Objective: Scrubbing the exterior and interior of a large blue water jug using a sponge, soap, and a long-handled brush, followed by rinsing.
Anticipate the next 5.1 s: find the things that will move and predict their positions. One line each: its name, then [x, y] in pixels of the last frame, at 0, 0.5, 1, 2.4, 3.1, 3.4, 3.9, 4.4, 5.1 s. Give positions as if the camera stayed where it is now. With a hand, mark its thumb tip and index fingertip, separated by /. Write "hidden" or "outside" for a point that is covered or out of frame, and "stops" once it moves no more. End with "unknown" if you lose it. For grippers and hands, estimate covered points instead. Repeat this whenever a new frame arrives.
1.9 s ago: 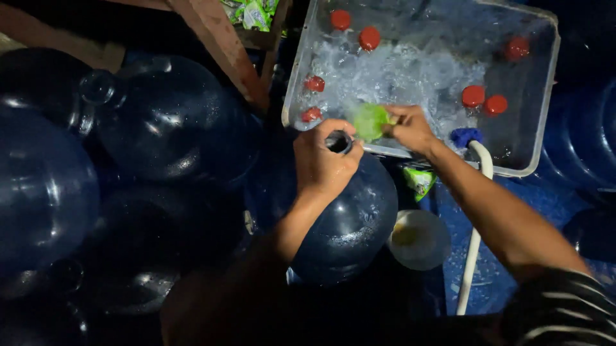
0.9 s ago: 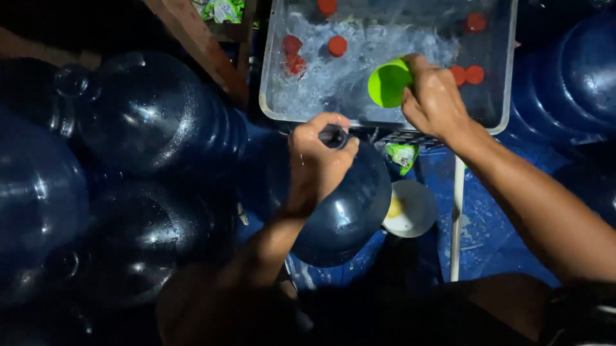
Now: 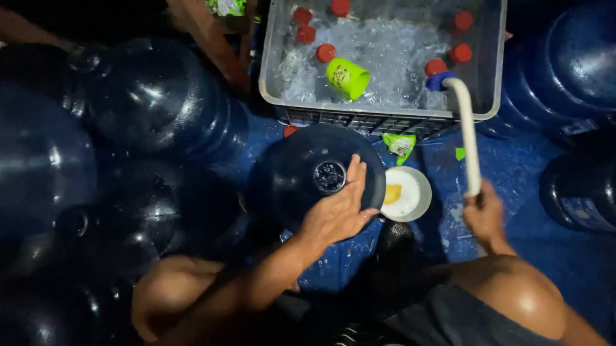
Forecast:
large blue water jug: [322, 178] [317, 205] [343, 211] [337, 209] [329, 207] [338, 205] [333, 209] [336, 218] [334, 213]
long white brush with blue head: [471, 154] hidden hidden [488, 258] [490, 252] [495, 268] [503, 275] [495, 261] [501, 283]
left hand: [372, 206]/[362, 164] [352, 277]/[359, 268] [414, 200]/[427, 170] [400, 261]/[426, 224] [395, 236]/[413, 217] [421, 236]/[415, 211] [403, 222]/[408, 212] [409, 239]/[413, 223] [406, 241]/[412, 223]

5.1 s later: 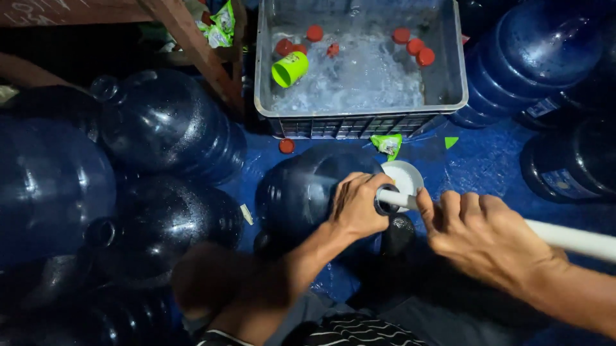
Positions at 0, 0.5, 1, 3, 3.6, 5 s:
large blue water jug: [322, 197] [319, 206] [320, 196] [334, 192] [338, 186] [346, 198]
long white brush with blue head: [462, 215] [460, 215] [452, 211] [496, 175] [547, 142] [474, 179]
left hand: [387, 208]/[389, 191] [382, 212]/[392, 194] [380, 225]/[397, 185] [378, 160]/[375, 144] [393, 162]/[397, 148] [341, 200]/[333, 185]
right hand: [449, 209]/[433, 179] [452, 229]/[434, 187] [442, 234]/[450, 217] [568, 224]/[571, 194] [514, 161]/[515, 137] [464, 93]/[468, 69]

